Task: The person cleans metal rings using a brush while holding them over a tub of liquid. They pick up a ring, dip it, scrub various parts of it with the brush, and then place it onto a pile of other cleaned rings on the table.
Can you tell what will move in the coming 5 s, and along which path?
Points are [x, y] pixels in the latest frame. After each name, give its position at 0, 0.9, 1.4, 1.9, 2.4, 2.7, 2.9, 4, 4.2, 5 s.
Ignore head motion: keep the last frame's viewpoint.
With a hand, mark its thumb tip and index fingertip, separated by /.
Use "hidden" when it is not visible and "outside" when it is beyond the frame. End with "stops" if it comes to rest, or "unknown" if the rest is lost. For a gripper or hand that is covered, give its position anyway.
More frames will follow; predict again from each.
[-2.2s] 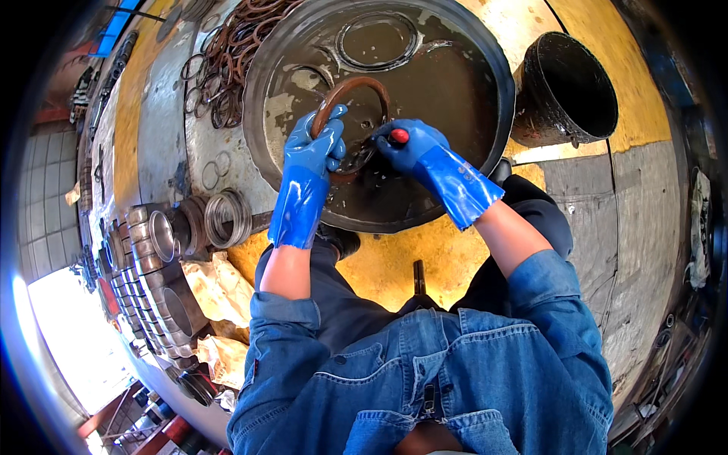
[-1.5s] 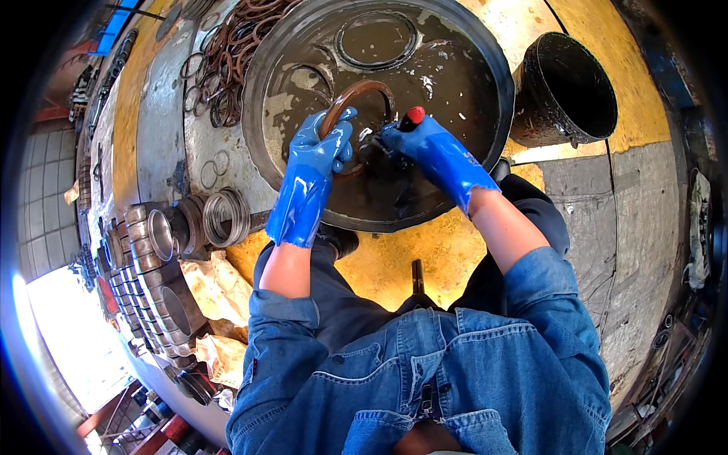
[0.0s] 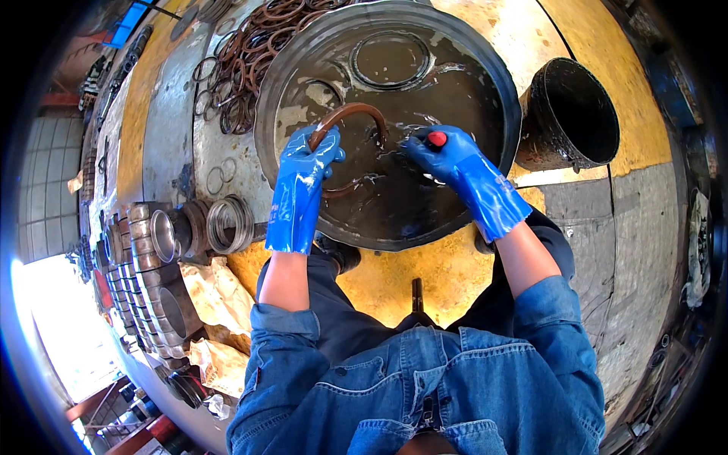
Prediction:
brush with red-tipped black handle: [423, 144] [384, 165] [403, 140] [389, 162] [430, 115] [441, 117] [440, 115] [483, 110] [480, 114] [449, 123]
rust-brown metal ring: [347, 150] [361, 139] [359, 136] [366, 140] [338, 129] [353, 123] [371, 124] outside hidden hidden
left hand: [337, 136]/[332, 131] [344, 132]/[344, 124] [347, 132]/[347, 126] [352, 133]/[352, 127] [308, 124]/[315, 116] [301, 124]/[317, 111] [323, 121]/[341, 112] [251, 30]/[266, 26] [312, 91]/[315, 92] [337, 189]/[332, 179]
right hand: [410, 145]/[414, 143] [378, 161]/[374, 162] [397, 140]/[399, 129] [384, 155]/[376, 160] [423, 112]/[424, 105] [435, 113]/[431, 115] [437, 108]/[432, 110] [480, 98]/[468, 100] [475, 99]/[467, 106] [440, 115]/[439, 124]

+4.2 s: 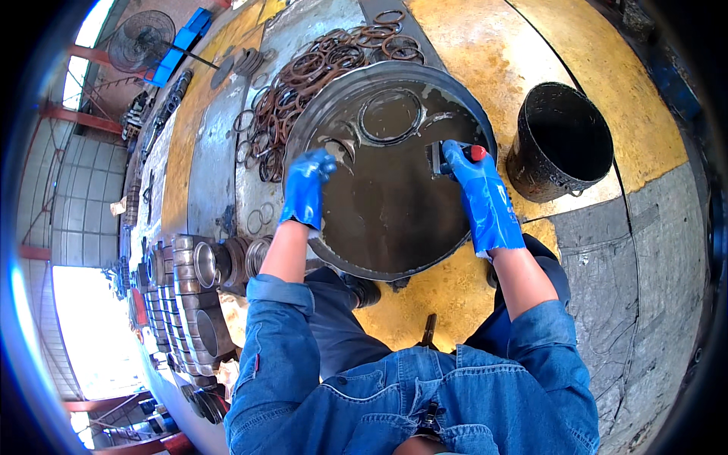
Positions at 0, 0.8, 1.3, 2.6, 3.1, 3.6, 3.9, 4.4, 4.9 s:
brush with red-tipped black handle: [455, 157] [435, 169] [421, 186] [426, 179] [430, 170] [417, 176] [430, 181] [424, 193] [399, 176]
dark brown grooved metal ring: hidden hidden [354, 210] [371, 201] [380, 197] [383, 195] [377, 200] [386, 203] [374, 193]
left hand: [322, 151]/[326, 152] [354, 233]/[350, 225] [359, 211]/[351, 208] [354, 199]/[350, 198] [369, 205]/[370, 192] [366, 207]/[375, 193] [354, 214]/[361, 205] [366, 216]/[368, 211] [362, 203]/[358, 188]
right hand: [447, 145]/[444, 152] [425, 163]/[427, 171] [410, 180]/[417, 192] [415, 176]/[421, 180] [407, 169]/[413, 173] [394, 177]/[397, 179] [414, 172]/[414, 172] [414, 188]/[424, 192] [382, 176]/[383, 179]

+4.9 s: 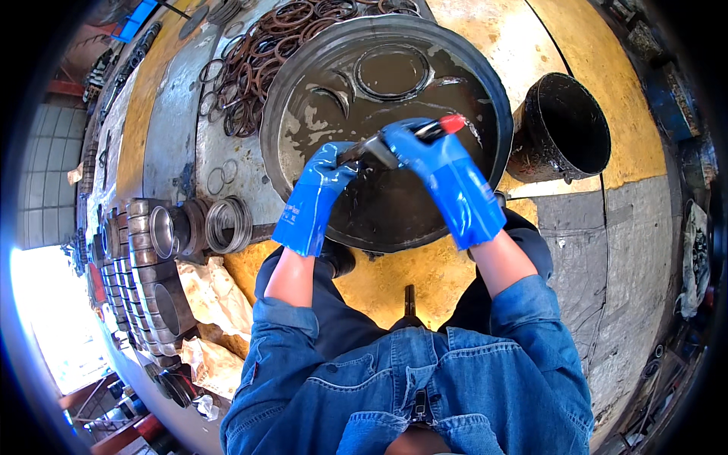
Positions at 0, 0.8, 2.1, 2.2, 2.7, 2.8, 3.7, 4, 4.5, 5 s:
brush with red-tipped black handle: [412, 136] [414, 129] [411, 158] [420, 152] [386, 146] [381, 146] [385, 160] [400, 164] [395, 157] [390, 174]
dark brown grooved metal ring: [370, 152] [356, 147] [337, 142] [343, 150] [360, 177] [360, 174] [364, 161] [368, 159] [370, 159] [365, 152]
left hand: [356, 162]/[352, 145] [344, 156]/[344, 145] [305, 135]/[308, 131] [316, 136]/[321, 133] [341, 156]/[345, 151] [344, 159]/[346, 152] [356, 151]/[357, 144] [360, 152]/[364, 141] [361, 153]/[364, 143] [349, 148]/[352, 137]
right hand: [393, 134]/[391, 137] [392, 133]/[393, 137] [392, 154]/[389, 155] [406, 151]/[405, 151] [376, 144]/[373, 135] [367, 147]/[365, 137] [392, 157]/[382, 138] [385, 172]/[389, 172] [392, 153]/[389, 141] [380, 169]/[372, 170]

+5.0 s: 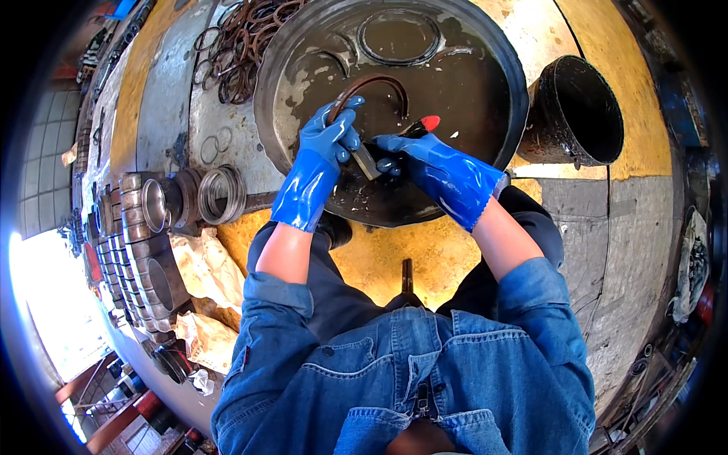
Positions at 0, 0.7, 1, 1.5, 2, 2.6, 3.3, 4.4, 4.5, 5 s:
brush with red-tipped black handle: [394, 143] [422, 100] [409, 136] [398, 123] [400, 123] [396, 140] [426, 120] [420, 106] [426, 113] [408, 100]
dark brown grooved metal ring: [367, 118] [359, 122] [353, 114] [367, 122] [368, 121] [366, 121] [367, 106] [362, 135] [363, 131] [354, 129]
left hand: [350, 114]/[353, 102] [334, 113]/[343, 100] [333, 111]/[339, 96] [356, 121]/[360, 109] [358, 121]/[361, 108] [347, 117]/[352, 105] [335, 112]/[318, 86] [351, 119]/[352, 110] [345, 118]/[346, 107] [332, 116]/[337, 105]
right hand: [384, 138]/[374, 138] [407, 101]/[408, 94] [392, 136]/[393, 144] [398, 120]/[397, 110] [387, 128]/[385, 126] [383, 138]/[384, 143] [411, 125]/[417, 122] [409, 99]/[407, 100] [415, 107]/[414, 115] [398, 99]/[394, 89]

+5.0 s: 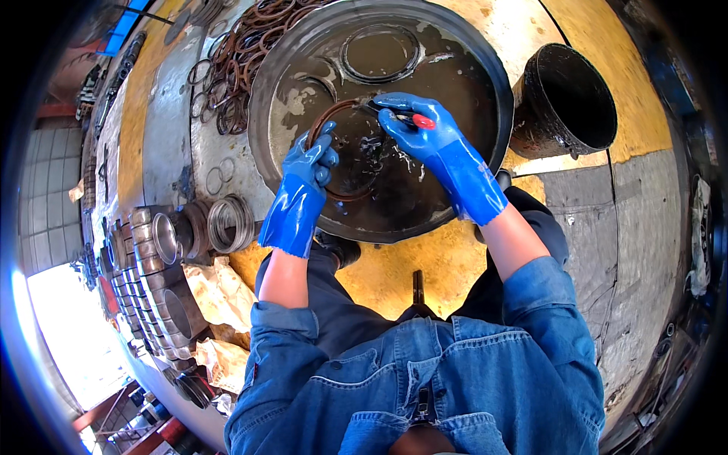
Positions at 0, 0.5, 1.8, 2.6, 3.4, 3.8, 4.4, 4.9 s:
brush with red-tipped black handle: [396, 115] [398, 160] [391, 140] [398, 144] [414, 141] [417, 133] [390, 122] [377, 122]
dark brown grooved metal ring: [348, 149] [351, 140] [370, 146] [369, 146] [348, 119] [369, 157] [364, 155] [355, 151]
left hand: [326, 139]/[329, 127] [334, 135]/[334, 122] [361, 140]/[362, 128] [360, 139]/[360, 127] [299, 125]/[308, 110] [346, 147]/[345, 134] [342, 143]/[345, 133] [335, 138]/[336, 129]
right hand: [386, 115]/[382, 106] [385, 161]/[388, 169] [394, 144]/[394, 128] [393, 147]/[393, 140] [393, 135]/[398, 144] [403, 139]/[409, 131] [380, 125]/[376, 111] [370, 119]/[367, 105]

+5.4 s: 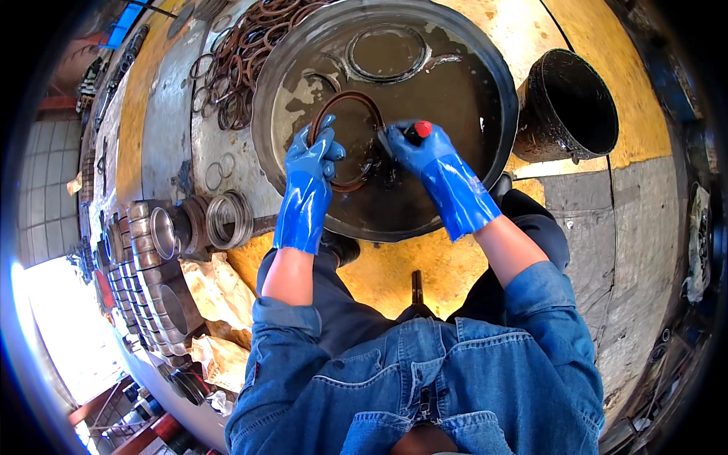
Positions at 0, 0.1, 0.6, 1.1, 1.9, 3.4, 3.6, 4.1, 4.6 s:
brush with red-tipped black handle: [400, 136] [402, 120] [384, 156] [393, 150] [393, 155] [413, 146] [426, 127] [394, 121] [401, 111]
dark brown grooved metal ring: [347, 141] [349, 142] [356, 139] [371, 138] [366, 140] [373, 158] [360, 156] [357, 147] [348, 142]
left hand: [331, 131]/[329, 122] [333, 132]/[332, 122] [346, 135]/[344, 123] [363, 139]/[363, 126] [356, 134]/[357, 123] [351, 147]/[348, 125] [341, 140]/[343, 131] [342, 136]/[341, 126] [328, 133]/[328, 122]
right hand: [392, 135]/[392, 136] [391, 123]/[389, 115] [381, 164]/[379, 157] [383, 156]/[380, 150] [383, 152]/[377, 153] [406, 147]/[406, 134] [412, 131]/[415, 120] [383, 123]/[379, 108] [391, 114]/[385, 101]

